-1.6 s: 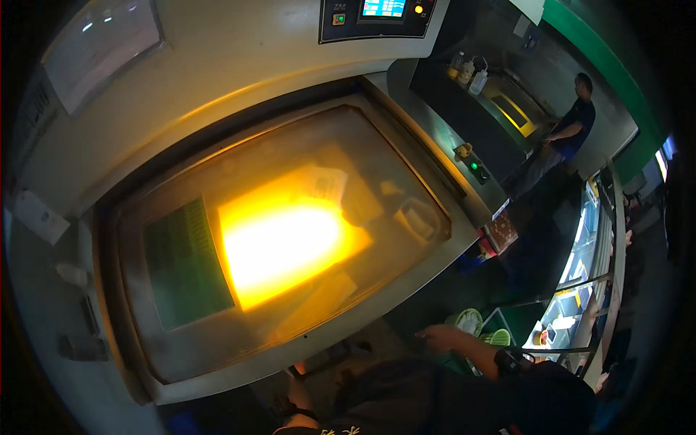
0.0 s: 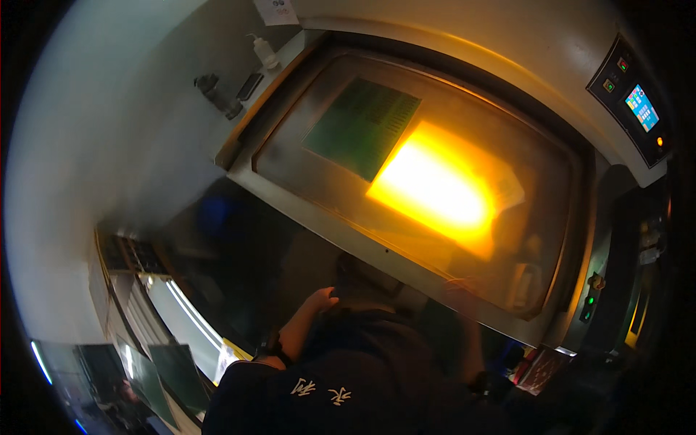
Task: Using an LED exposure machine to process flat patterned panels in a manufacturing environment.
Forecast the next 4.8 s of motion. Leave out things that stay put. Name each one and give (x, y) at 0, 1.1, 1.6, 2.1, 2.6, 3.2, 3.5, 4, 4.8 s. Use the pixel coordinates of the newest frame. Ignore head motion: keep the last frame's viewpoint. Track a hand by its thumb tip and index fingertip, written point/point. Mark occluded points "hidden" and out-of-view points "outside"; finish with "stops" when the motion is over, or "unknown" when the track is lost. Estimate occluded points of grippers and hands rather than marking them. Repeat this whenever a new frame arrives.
lower exposure frame lid with black handle: (419, 183) (419, 183) (451, 134) hidden hidden hidden hidden hidden hidden
upper exposure frame lid with black handle: hidden hidden (421, 31) (421, 31) (421, 31) (475, 214) (498, 204) (299, 32) (299, 32)
large gray panel: hidden hidden hidden (467, 98) (467, 98) (467, 98) (453, 143) (426, 213) (402, 374)
small dark panel: hidden hidden hidden hidden (380, 72) (380, 72) (357, 90) (315, 124) (357, 126)
left hand: (338, 299)/(333, 285) (312, 162)/(297, 149) (327, 180)/(334, 176) (343, 200)/(351, 205) (367, 175)/(388, 186) (320, 225)/(331, 240) (289, 196)/(300, 206) (360, 125)/(365, 116) (336, 141)/(336, 131)
right hand: (457, 289)/(455, 284) (377, 283)/(376, 296) (410, 213)/(416, 221) (390, 308)/(390, 318) (409, 345)/(407, 349) (390, 304)/(393, 296) (444, 246)/(462, 229) (477, 228)/(507, 237) (330, 375)/(338, 375)

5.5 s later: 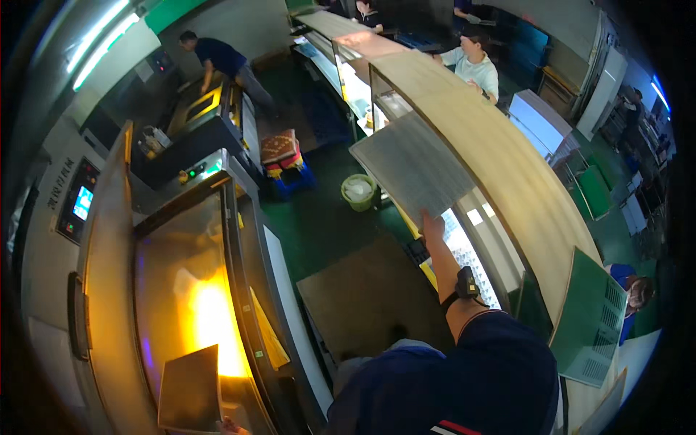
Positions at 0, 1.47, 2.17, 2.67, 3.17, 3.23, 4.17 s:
upper exposure frame lid with black handle: (107, 288) (107, 288) (107, 288) (107, 288) (107, 288) (107, 288) (201, 368)
green patterned panel: (589, 318) (589, 318) (376, 258) (197, 400) (208, 415) (207, 419) (198, 403)
small dark panel: (190, 389) (519, 359) hidden hidden hidden hidden hidden
left hand: (225, 408)/(220, 407) (522, 333)/(525, 334) (304, 343)/(292, 325) (229, 382)/(225, 382) (241, 401)/(233, 408) (245, 407)/(234, 411) (285, 355)/(275, 346)
right hand: (423, 209)/(427, 215) (519, 358)/(504, 361) (456, 371)/(446, 375) (400, 330)/(398, 338) (184, 319)/(175, 304) (143, 326)/(126, 304) (263, 334)/(256, 320)

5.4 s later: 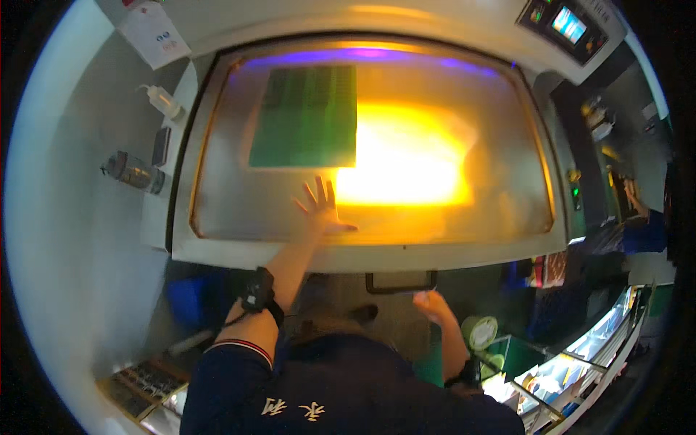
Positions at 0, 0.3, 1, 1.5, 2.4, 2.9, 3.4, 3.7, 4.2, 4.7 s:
upper exposure frame lid with black handle: (375, 147) (393, 146) stops
yellow taped squeegee: hidden hidden (416, 294) (495, 331) (308, 138) (313, 59) (308, 190) (318, 210) (335, 130) (348, 56)
left hand: (356, 230)/(327, 181) (352, 233)/(323, 180) (348, 226)/(319, 175) (353, 221)/(327, 174) (259, 145)/(273, 128) (273, 65)/(284, 53) (256, 191)/(271, 162) (257, 222)/(274, 196) (277, 137)/(294, 122) (308, 61)/(321, 51)
right hand: (416, 300)/(419, 298) (423, 246)/(428, 236) (424, 319)/(423, 307) (459, 372)/(466, 362) (356, 140)/(343, 122) (360, 61)/(342, 48) (365, 203)/(353, 183) (364, 220)/(352, 200) (389, 134)/(372, 122) (391, 69)/(376, 57)

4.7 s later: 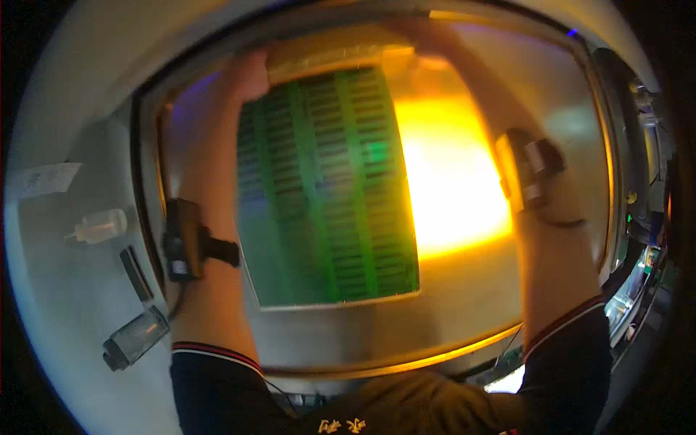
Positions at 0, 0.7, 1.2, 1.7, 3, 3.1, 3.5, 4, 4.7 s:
yellow taped squeegee: (332, 49) (412, 328) (464, 312) (468, 314) (319, 90) (365, 98) (421, 349) (435, 330) (450, 265)
left hand: (263, 76)/(281, 48) (346, 355)/(352, 325) (403, 361)/(416, 332) (409, 370)/(422, 336) (276, 166)/(269, 133) (309, 170)/(304, 136) (354, 355)/(370, 329) (383, 363)/(391, 339) (398, 382)/(384, 364)
right hand: (412, 60)/(381, 40) (465, 323)/(447, 309) (547, 275)/(556, 265) (600, 206)/(612, 205) (487, 364)/(508, 346) (477, 366)/(503, 348) (471, 345)/(483, 325) (484, 321)/(477, 313) (487, 265)/(483, 254)

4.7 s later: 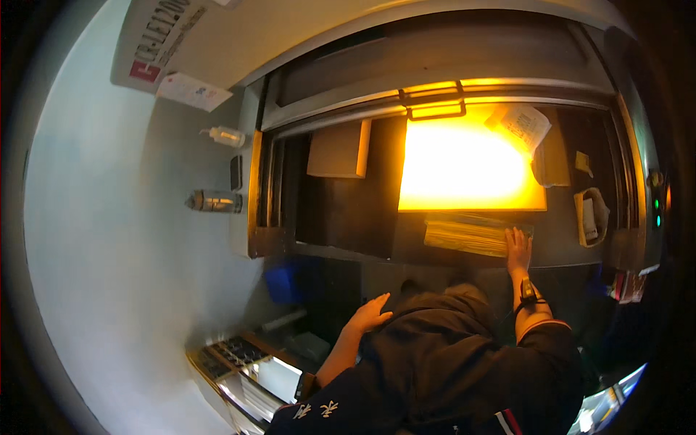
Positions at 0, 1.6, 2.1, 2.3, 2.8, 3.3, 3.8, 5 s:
lower exposure frame lid with black handle: hidden (168, 255) (266, 191) (238, 193) (172, 232) (367, 206) stops
green patterned panel: hidden hidden (395, 209) (402, 184) (394, 194) (396, 354) (324, 409) hidden
small dark panel: hidden hidden hidden hidden hidden outside outside (337, 188)
left hand: (390, 314)/(387, 293) (214, 273)/(234, 218) (164, 241)/(184, 196) (161, 236)/(182, 180) (210, 245)/(215, 186) (361, 307)/(383, 297) (323, 434)/(331, 431) (360, 234)/(367, 237)
right hand: (512, 244)/(509, 232) (351, 251)/(353, 237) (434, 184)/(453, 180) (433, 191)/(460, 185) (414, 251)/(422, 253) (361, 372)/(363, 363) (323, 397)/(328, 394) (373, 351)/(376, 347)

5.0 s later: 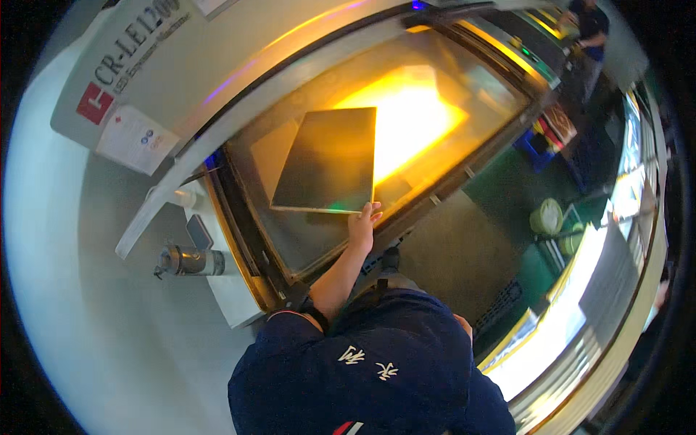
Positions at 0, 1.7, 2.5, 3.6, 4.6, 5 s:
lower exposure frame lid with black handle: (288, 71) (380, 131) (388, 145) (376, 139) stops
small dark panel: (329, 161) (314, 150) stops
yellow taped squeegee: hidden hidden hidden (435, 181) (470, 182) (378, 223)
left hand: (367, 202)/(374, 203) (363, 186)/(352, 175) (373, 201)/(341, 184) (409, 210)/(367, 187) (421, 201)/(392, 168) (337, 248)/(334, 224)
right hand: (454, 318)/(450, 315) (451, 218)/(450, 206) (470, 243)/(468, 242) (483, 189)/(479, 184) (523, 181)/(510, 171) (412, 191)/(391, 182)

